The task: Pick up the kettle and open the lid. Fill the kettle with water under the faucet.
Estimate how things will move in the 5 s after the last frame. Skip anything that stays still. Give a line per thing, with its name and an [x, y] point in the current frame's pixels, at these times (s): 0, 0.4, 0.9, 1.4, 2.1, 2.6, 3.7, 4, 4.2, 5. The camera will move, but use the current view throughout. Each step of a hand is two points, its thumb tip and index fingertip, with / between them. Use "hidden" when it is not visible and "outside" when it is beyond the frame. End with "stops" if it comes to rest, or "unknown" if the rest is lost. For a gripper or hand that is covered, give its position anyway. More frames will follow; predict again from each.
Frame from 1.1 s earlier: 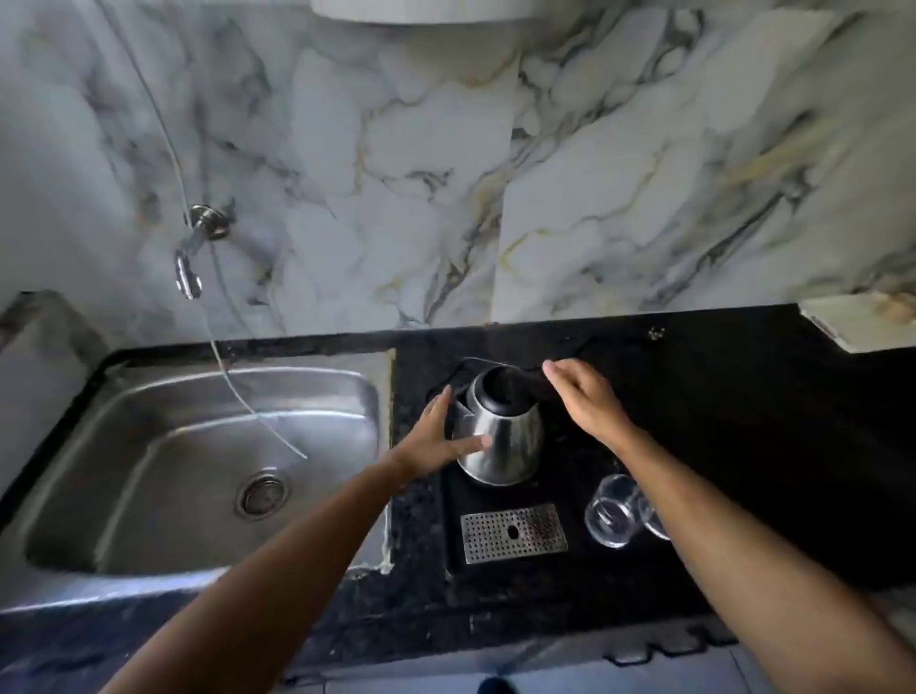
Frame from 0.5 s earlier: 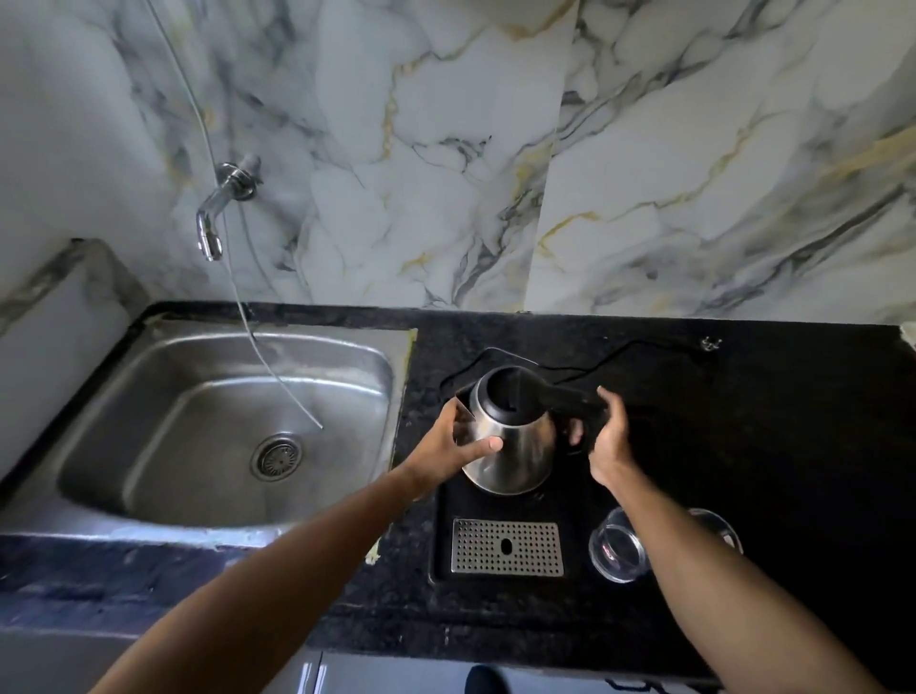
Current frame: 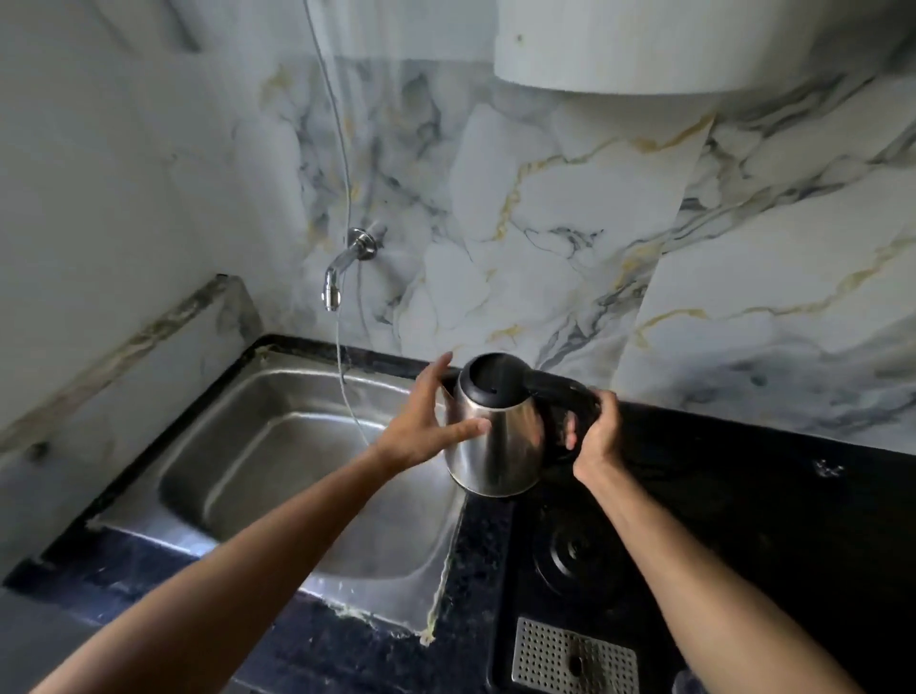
stainless steel kettle with black handle and lid: [497, 429] [379, 396] [329, 383] [345, 380] [342, 373] stops
left hand: [483, 418]/[450, 353] [383, 364]/[367, 339] [359, 318]/[352, 269] [338, 287]/[320, 278] [278, 236]/[313, 273] [266, 229]/[317, 272] [267, 231]/[318, 272] [267, 229]/[318, 272] [280, 237]/[318, 274] [337, 291]/[326, 285]
right hand: [585, 386]/[567, 411] [446, 354]/[434, 376] [402, 355]/[387, 374] [397, 349]/[387, 368] [390, 341]/[384, 360] stops

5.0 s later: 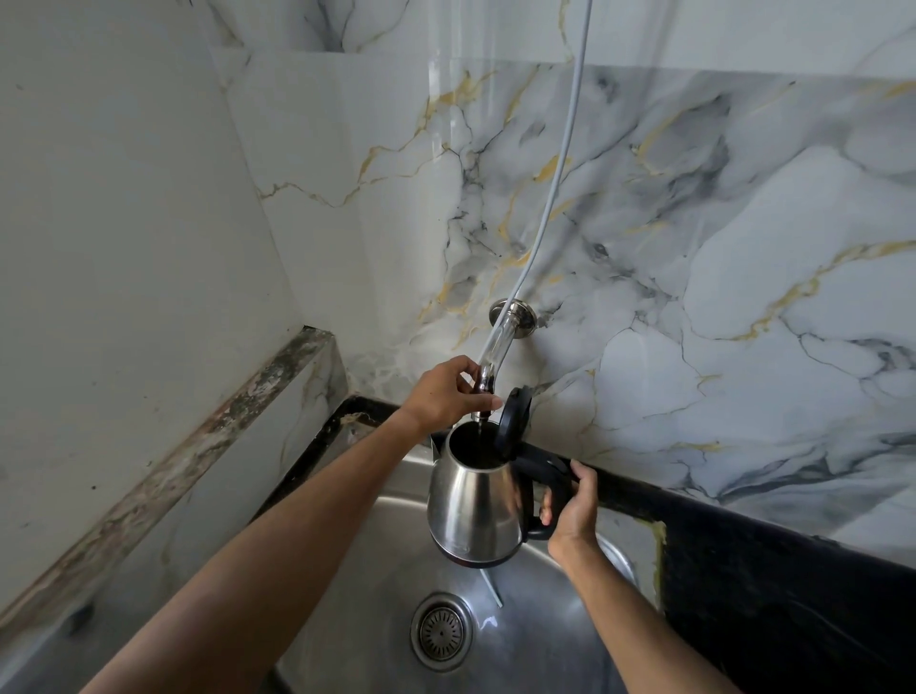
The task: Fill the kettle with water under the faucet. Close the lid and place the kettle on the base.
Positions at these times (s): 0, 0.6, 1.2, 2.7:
stainless steel kettle with black handle and lid: [478, 498] [521, 559] [637, 649] outside
left hand: [501, 403]/[482, 388] [525, 505]/[526, 463] [676, 616]/[661, 574] outside
right hand: [565, 463]/[552, 497] [619, 518]/[601, 556] [797, 624]/[764, 662] outside

